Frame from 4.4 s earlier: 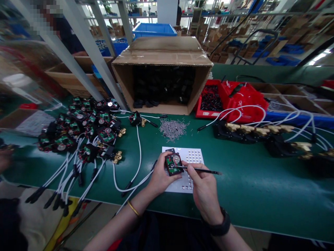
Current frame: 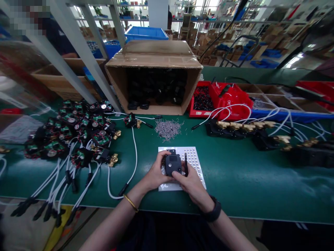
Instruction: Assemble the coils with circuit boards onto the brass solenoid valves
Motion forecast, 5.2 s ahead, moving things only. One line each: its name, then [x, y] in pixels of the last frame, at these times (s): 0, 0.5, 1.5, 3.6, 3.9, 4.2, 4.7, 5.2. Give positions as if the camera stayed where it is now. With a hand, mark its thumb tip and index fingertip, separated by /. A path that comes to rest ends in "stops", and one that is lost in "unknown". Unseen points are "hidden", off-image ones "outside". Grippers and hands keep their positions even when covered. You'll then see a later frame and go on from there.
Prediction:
brass solenoid valve with black circuit housing and white cable: [171, 162] [191, 165] [178, 168] [178, 168] [178, 168] [178, 168] [177, 174] [173, 174]
black plastic housing cover: [173, 165] [197, 172] hidden hidden hidden hidden hidden hidden
black tweezers: [186, 165] [214, 167] [187, 129] hidden [209, 156] [205, 170] hidden hidden
left hand: [176, 178]/[169, 154] [145, 168]/[148, 169] [139, 141]/[139, 148] unknown
right hand: [174, 172]/[174, 163] [197, 177]/[195, 160] [188, 134]/[188, 134] [181, 163]/[179, 159] [197, 162]/[195, 160] [194, 169]/[194, 170] [193, 176]/[185, 170] [183, 180]/[181, 169]

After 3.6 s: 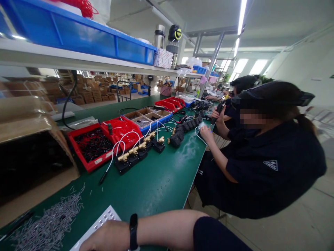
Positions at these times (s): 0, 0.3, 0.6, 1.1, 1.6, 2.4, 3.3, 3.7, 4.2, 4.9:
black tweezers: hidden [114, 216] [120, 236] hidden hidden [98, 208] [108, 246] outside outside outside
right hand: outside [100, 245]/[98, 246] outside outside outside [89, 220]/[90, 219] outside outside outside outside

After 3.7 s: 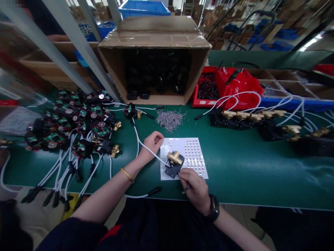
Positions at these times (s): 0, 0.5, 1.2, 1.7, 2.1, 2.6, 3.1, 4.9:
brass solenoid valve with black circuit housing and white cable: [174, 164] [174, 162] [175, 160] [174, 158] [173, 157] [168, 155] [167, 155] hidden
black tweezers: [186, 189] [184, 185] [185, 175] [188, 175] [185, 171] [191, 163] [197, 155] hidden
left hand: [162, 141]/[163, 140] [165, 169]/[166, 169] [169, 166]/[167, 165] [167, 167]/[168, 161] [172, 168]/[168, 147] [167, 160]/[168, 145] [167, 161]/[167, 145] [233, 175]/[255, 151]
right hand: [183, 178]/[179, 177] [183, 176]/[178, 176] [184, 171]/[179, 171] [186, 172]/[180, 168] [182, 169]/[180, 168] [188, 163]/[186, 161] [186, 158]/[185, 158] unknown

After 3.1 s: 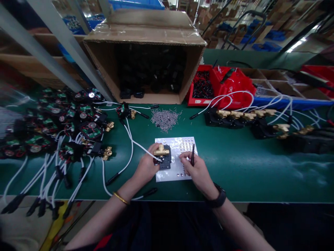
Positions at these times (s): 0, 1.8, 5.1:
brass solenoid valve with black circuit housing and white cable: [162, 157] hidden [266, 131]
brass solenoid valve with black circuit housing and white cable: [99, 151] hidden [165, 166]
black tweezers: [193, 155] hidden [183, 165]
left hand: [162, 163]/[162, 146] [228, 177]/[250, 152] [157, 169]/[161, 155]

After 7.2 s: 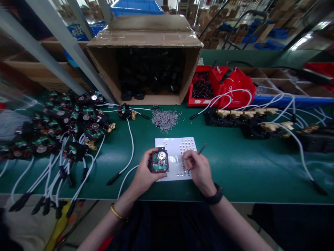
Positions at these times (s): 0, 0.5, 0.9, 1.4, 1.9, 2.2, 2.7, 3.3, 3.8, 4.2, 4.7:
brass solenoid valve with black circuit housing and white cable: [159, 160] [176, 180] [179, 163] [178, 162] [178, 162] [174, 159] [167, 154] stops
black tweezers: [197, 153] [212, 160] [203, 147] [203, 147] [202, 147] [203, 148] [194, 155] [192, 155] [192, 154] [174, 128] [154, 99]
left hand: [166, 174]/[157, 150] [182, 201]/[184, 175] [183, 172]/[183, 145] [183, 171]/[182, 145] [183, 170]/[182, 145] [179, 175]/[175, 150] [173, 167]/[161, 145] [174, 166]/[162, 145] [173, 165]/[161, 145] [173, 163]/[161, 144] [172, 163]/[165, 144]
right hand: [193, 151]/[188, 159] [196, 156]/[198, 156] [191, 143]/[190, 145] [190, 143]/[190, 146] [190, 144]/[190, 146] [190, 145]/[192, 145] [186, 154]/[187, 155] [183, 153]/[183, 153] [181, 153]/[182, 153] [177, 165]/[174, 162] [157, 97]/[156, 96]

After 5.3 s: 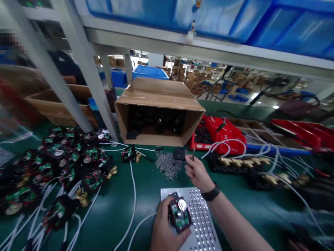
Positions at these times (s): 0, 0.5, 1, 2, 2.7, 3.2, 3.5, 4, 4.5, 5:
brass solenoid valve with black circuit housing and white cable: [180, 213] [178, 213] [195, 226] [183, 213] [203, 221] [178, 212] [179, 217] [179, 217] [179, 217] [179, 220]
black plastic housing cover: [180, 154] [226, 214] [217, 215] [183, 214] [206, 230] hidden hidden hidden hidden hidden
black tweezers: [193, 155] hidden hidden [207, 218] [229, 230] [200, 187] [190, 173] [178, 167] [205, 195] [189, 197]
left hand: [183, 230]/[173, 200] [187, 226]/[172, 200] [205, 245]/[190, 207] [193, 236]/[178, 203] [142, 215]/[145, 209] unknown
right hand: [185, 157]/[183, 160] [233, 227]/[236, 208] [226, 208]/[210, 204] [196, 231]/[190, 213] [216, 244]/[206, 217] [195, 230]/[184, 222] [187, 182]/[185, 179] [181, 174]/[180, 170] [196, 199]/[194, 196] [186, 205]/[184, 205]

